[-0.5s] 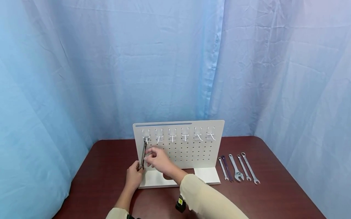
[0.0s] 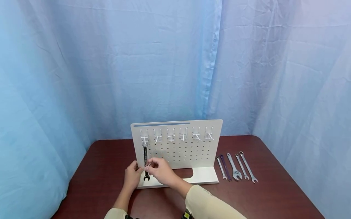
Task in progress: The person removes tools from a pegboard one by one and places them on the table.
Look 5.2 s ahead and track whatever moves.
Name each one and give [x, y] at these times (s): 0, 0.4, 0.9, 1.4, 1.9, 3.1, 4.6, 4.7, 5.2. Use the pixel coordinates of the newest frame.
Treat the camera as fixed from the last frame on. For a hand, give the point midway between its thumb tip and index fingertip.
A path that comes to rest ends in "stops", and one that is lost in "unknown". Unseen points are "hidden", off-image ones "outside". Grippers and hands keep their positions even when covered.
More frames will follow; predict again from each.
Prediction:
silver combination wrench: [146, 161] [149, 166] [159, 164] [200, 160] [230, 165] [257, 166] [254, 166] stops
right hand: [148, 166] [151, 169] [162, 168] [201, 163] [231, 168] [260, 166] stops

